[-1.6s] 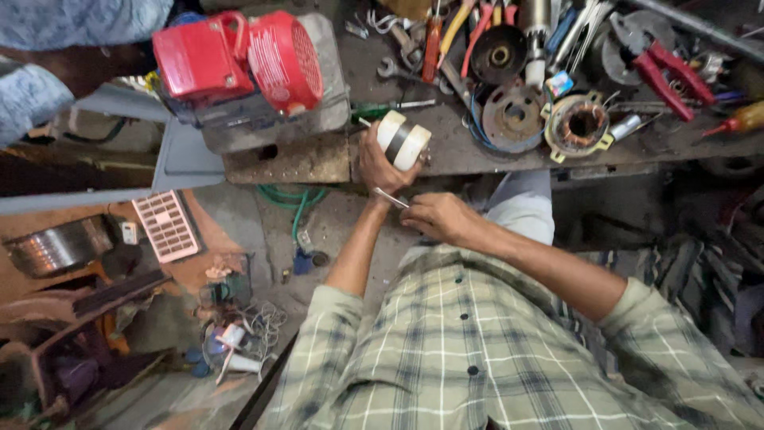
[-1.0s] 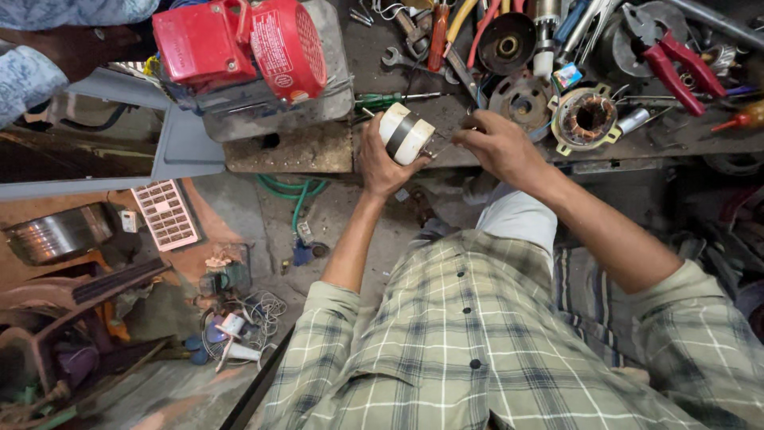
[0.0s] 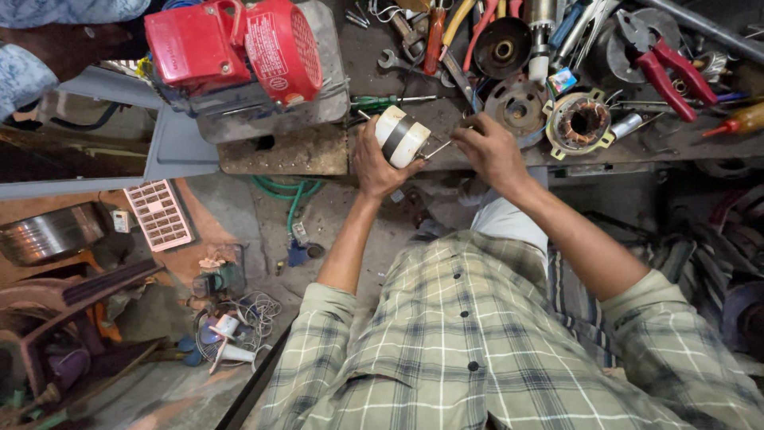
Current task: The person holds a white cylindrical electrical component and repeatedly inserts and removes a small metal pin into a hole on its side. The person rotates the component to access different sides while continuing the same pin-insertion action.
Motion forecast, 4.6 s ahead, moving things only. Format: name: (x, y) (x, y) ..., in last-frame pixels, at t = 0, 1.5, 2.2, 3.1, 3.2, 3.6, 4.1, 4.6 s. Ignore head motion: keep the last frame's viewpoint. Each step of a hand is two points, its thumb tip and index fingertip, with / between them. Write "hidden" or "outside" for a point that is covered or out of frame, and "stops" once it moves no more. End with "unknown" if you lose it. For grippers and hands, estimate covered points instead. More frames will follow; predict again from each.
small metal spanner: (443, 147) (434, 157) (418, 177) (435, 163) (435, 167) (435, 166) (424, 167) (418, 174)
left hand: (427, 163)/(375, 116) (420, 161)/(368, 117) (420, 159)/(368, 114) (415, 163)/(375, 116) (410, 165)/(378, 112) (411, 162)/(380, 112) (409, 149)/(373, 103) (416, 152)/(381, 108)
right hand: (456, 144)/(456, 131) (451, 167)/(445, 152) (411, 214)/(410, 203) (456, 177)/(449, 164) (454, 181)/(445, 167) (454, 186)/(442, 172) (440, 194)/(431, 178) (419, 212)/(411, 198)

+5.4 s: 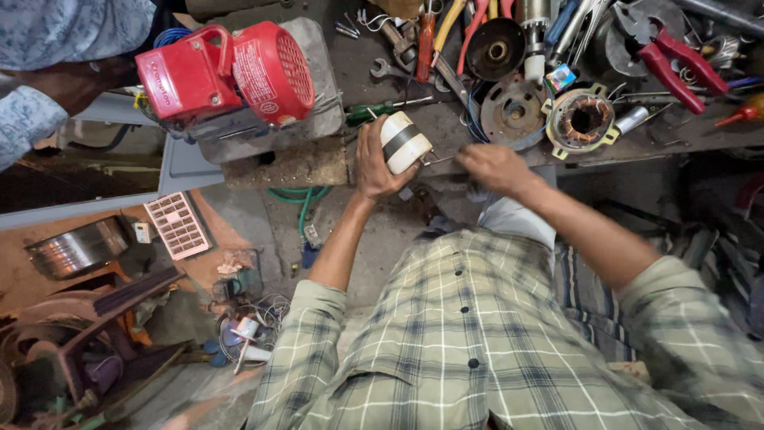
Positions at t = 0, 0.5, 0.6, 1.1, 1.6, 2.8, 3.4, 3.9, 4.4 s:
small metal spanner: (445, 159) (417, 177) (417, 176) (447, 152) (417, 175) (409, 190) (409, 187) (462, 123) (469, 132)
left hand: (417, 161)/(382, 115) (422, 158)/(381, 114) (423, 159)/(383, 115) (421, 156)/(384, 111) (421, 152)/(378, 111) (421, 151)/(376, 113) (418, 150)/(375, 113) (419, 148)/(372, 114) (418, 142)/(367, 115)
right hand: (472, 167)/(458, 156) (414, 209)/(404, 197) (424, 195)/(418, 181) (477, 158)/(463, 147) (416, 210)/(401, 193) (425, 191)/(406, 183) (426, 184)/(415, 177) (447, 150)/(454, 132) (424, 147)/(432, 147)

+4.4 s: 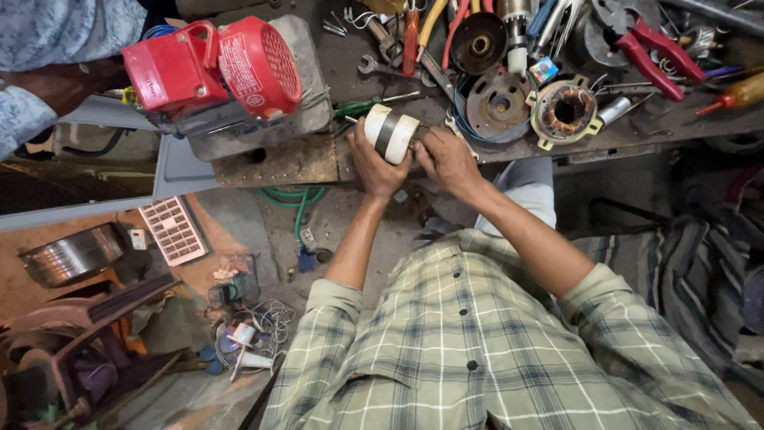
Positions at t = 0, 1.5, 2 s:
right hand: (417, 148)/(425, 148) (420, 154)/(423, 143) (435, 155)/(430, 137)

